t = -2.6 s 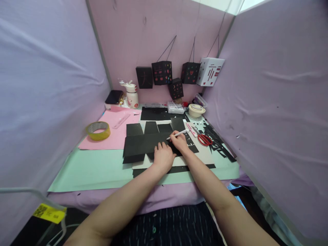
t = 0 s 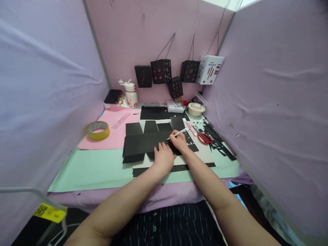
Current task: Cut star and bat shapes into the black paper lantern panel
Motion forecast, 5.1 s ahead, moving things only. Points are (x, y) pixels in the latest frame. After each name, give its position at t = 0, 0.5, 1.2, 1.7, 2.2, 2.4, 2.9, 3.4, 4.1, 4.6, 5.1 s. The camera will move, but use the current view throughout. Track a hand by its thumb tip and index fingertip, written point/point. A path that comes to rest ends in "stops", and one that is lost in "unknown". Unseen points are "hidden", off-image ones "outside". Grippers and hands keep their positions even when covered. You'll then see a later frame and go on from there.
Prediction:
white pen-style craft knife: (177, 134) (181, 132) (175, 134) (177, 133) (186, 131) (188, 129) (177, 133) (177, 134) (177, 134) (189, 131) (185, 137)
left hand: (174, 154)/(167, 145) (174, 155)/(167, 145) (174, 154)/(167, 144) (174, 155)/(167, 144) (174, 154)/(167, 144) (175, 155)/(168, 144) (175, 154)/(169, 145) (175, 155)/(169, 145) (175, 155)/(169, 145) (175, 154)/(169, 145) (188, 163)/(183, 148)
right hand: (172, 136)/(172, 138) (175, 133)/(174, 136) (170, 137)/(169, 139) (172, 135)/(171, 138) (181, 129)/(179, 130) (183, 127)/(182, 127) (172, 135)/(172, 137) (172, 135)/(171, 138) (172, 136)/(172, 138) (181, 129)/(180, 129) (179, 137)/(178, 139)

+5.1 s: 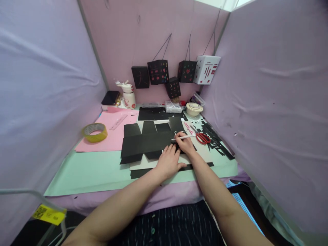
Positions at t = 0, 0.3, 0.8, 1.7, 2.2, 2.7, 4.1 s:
white pen-style craft knife: (183, 137) (181, 135) (180, 134) (177, 135) stops
right hand: (177, 137)/(176, 139) (176, 136)/(174, 138) (174, 135)/(173, 138) (171, 138)/(171, 140) stops

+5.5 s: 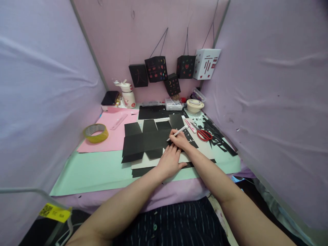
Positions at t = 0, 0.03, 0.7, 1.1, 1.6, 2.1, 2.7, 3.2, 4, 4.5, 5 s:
white pen-style craft knife: (176, 134) (176, 134) (177, 133) (176, 133) (177, 133) (176, 134) (175, 135) (183, 130) (183, 135) stops
right hand: (171, 137)/(172, 139) (171, 136)/(172, 139) (172, 136)/(172, 138) (171, 136)/(171, 138) (172, 136)/(172, 138) (171, 137)/(170, 139) (171, 138)/(171, 140) (176, 130)/(174, 130) (178, 136)/(177, 137) stops

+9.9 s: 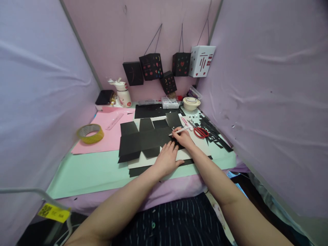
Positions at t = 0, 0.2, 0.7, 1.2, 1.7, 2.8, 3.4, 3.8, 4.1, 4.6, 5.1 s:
left hand: (184, 160)/(178, 146) (184, 160)/(179, 146) (184, 161)/(178, 146) (184, 160)/(178, 145) (184, 161)/(178, 146) (186, 161)/(184, 151) stops

